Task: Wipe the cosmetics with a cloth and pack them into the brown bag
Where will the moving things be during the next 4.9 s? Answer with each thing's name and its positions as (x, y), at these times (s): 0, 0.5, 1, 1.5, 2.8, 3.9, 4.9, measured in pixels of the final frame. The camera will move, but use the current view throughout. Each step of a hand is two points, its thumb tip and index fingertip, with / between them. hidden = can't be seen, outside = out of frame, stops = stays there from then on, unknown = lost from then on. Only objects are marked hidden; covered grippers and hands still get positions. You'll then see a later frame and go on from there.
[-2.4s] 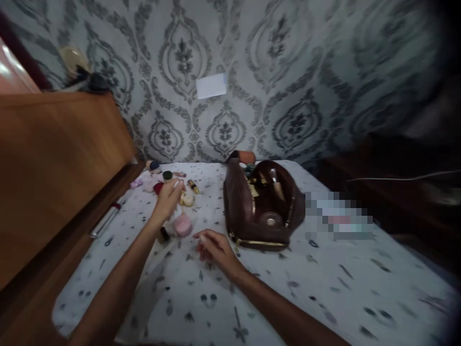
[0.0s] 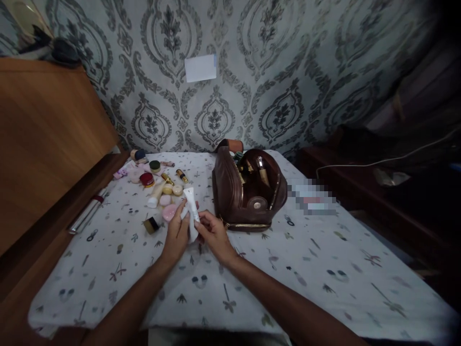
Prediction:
white cosmetic tube with black cap: (192, 206) (179, 224) (177, 223) (189, 207) (202, 212) (182, 224) (184, 208)
white wiping cloth: (189, 223) (170, 215) (170, 220) (188, 236) (185, 234) hidden (186, 232)
left hand: (189, 210)/(192, 200) (170, 198)/(171, 199) (165, 198)/(168, 199) (200, 216)/(195, 209) (198, 221)/(202, 212) unknown
right hand: (191, 222)/(192, 221) (180, 241)/(182, 234) (182, 242)/(182, 232) (191, 236)/(193, 226) (198, 219)/(198, 219) (190, 231)/(190, 229) (197, 222)/(197, 217)

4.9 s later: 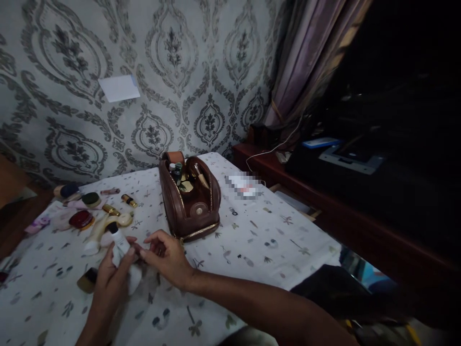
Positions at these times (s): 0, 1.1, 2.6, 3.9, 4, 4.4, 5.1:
white cosmetic tube with black cap: (122, 243) (148, 250) (202, 176) (202, 180) (202, 180) (207, 182) (201, 179)
white wiping cloth: (130, 271) (132, 271) (137, 275) (144, 275) (144, 275) (145, 278) (140, 279)
left hand: (138, 245)/(136, 240) (151, 262)/(148, 257) (155, 265)/(159, 264) (161, 268)/(164, 268) (161, 268)/(164, 269) (162, 268)/(164, 268) (146, 249)/(161, 260)
right hand: (138, 254)/(140, 247) (140, 244)/(157, 235) (196, 165)/(196, 165) (194, 170)/(197, 176) (195, 170)/(197, 175) (194, 169)/(195, 174) (170, 203)/(162, 202)

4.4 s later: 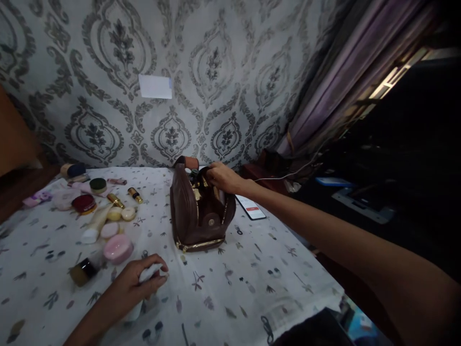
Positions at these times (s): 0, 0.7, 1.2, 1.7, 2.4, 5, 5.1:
white wiping cloth: (145, 282) (143, 282) (135, 248) (140, 248) (92, 215) (39, 162) (35, 167)
beige foundation bottle with black cap: (76, 180) (76, 180) (76, 180) (76, 180) (76, 180) (64, 160) (64, 165)
left hand: (166, 274)/(165, 274) (156, 250)/(164, 265) (131, 236)/(150, 244) (141, 242)/(152, 244) (102, 206)/(109, 206) (65, 149)/(58, 154) (62, 150)/(55, 157)
right hand: (211, 178)/(210, 183) (194, 209)/(185, 206) (132, 277)/(123, 284) (134, 278)/(118, 279) (135, 270)/(124, 275) unknown

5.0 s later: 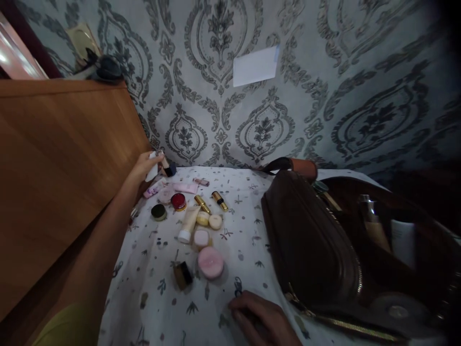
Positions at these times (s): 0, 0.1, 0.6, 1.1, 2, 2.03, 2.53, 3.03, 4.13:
white wiping cloth: (152, 167) (151, 172) (182, 261) (177, 271) (160, 278) (172, 288) (209, 297) (202, 311) (195, 308)
beige foundation bottle with black cap: (165, 164) (166, 169) (213, 251) (240, 295) (235, 316) (235, 317) (233, 319) (231, 323) (229, 339)
left hand: (167, 156)/(162, 159) (166, 158)/(161, 163) (205, 231)/(201, 231) (187, 279)/(183, 259) (173, 276)/(176, 266) (180, 284)/(186, 270) (217, 273)/(214, 280) (209, 275)/(212, 284) (182, 272)/(202, 268)

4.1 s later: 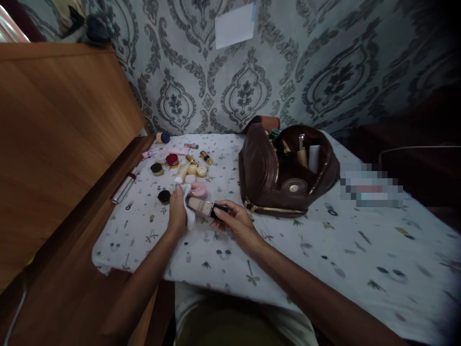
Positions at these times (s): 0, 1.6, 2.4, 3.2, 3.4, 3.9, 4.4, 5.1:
white wiping cloth: (187, 205) (191, 200) (194, 207) (199, 220) (200, 218) (205, 213) (213, 212) (195, 193)
beige foundation bottle with black cap: (205, 208) (216, 209) (211, 212) (213, 215) (215, 216) (211, 206) (219, 198) (214, 206)
left hand: (178, 183)/(192, 188) (181, 184)/(190, 183) (188, 186)/(202, 192) (196, 190)/(211, 197) (202, 197)/(208, 203) (195, 198)/(197, 187) (211, 202)/(207, 198) (198, 191)/(197, 187)
right hand: (213, 209)/(213, 206) (215, 206)/(216, 212) (209, 218)/(209, 213) (213, 210)/(210, 217) (215, 208)/(212, 218) (209, 216)/(208, 212) (217, 208)/(217, 203) (212, 217)/(209, 204)

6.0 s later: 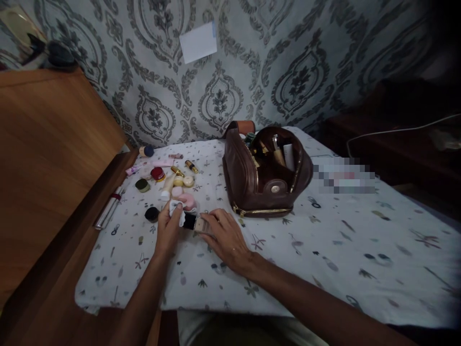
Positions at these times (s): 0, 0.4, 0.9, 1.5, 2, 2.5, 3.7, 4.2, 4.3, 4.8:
white wiping cloth: (176, 210) (183, 213) (176, 210) (175, 209) (183, 211) (186, 214) (184, 211) (180, 210) stops
beige foundation bottle with black cap: (197, 224) (200, 225) (198, 223) (200, 222) (200, 225) (202, 226) (201, 216) (200, 227) (199, 227) (206, 233)
left hand: (182, 203)/(186, 205) (194, 211)/(193, 210) (188, 206)/(185, 208) (186, 205)/(184, 209) (194, 210)/(187, 218) (195, 212)/(188, 220) (198, 215)/(192, 198) (195, 211)/(187, 209) (195, 211)/(187, 209) (185, 204)/(181, 202)
right hand: (203, 230)/(199, 215) (204, 233)/(199, 217) (202, 230)/(200, 215) (203, 229)/(199, 215) (203, 232)/(197, 217) (202, 232)/(198, 218) (201, 219)/(198, 222) (199, 228)/(199, 223) (198, 231)/(197, 220) (205, 247)/(197, 203)

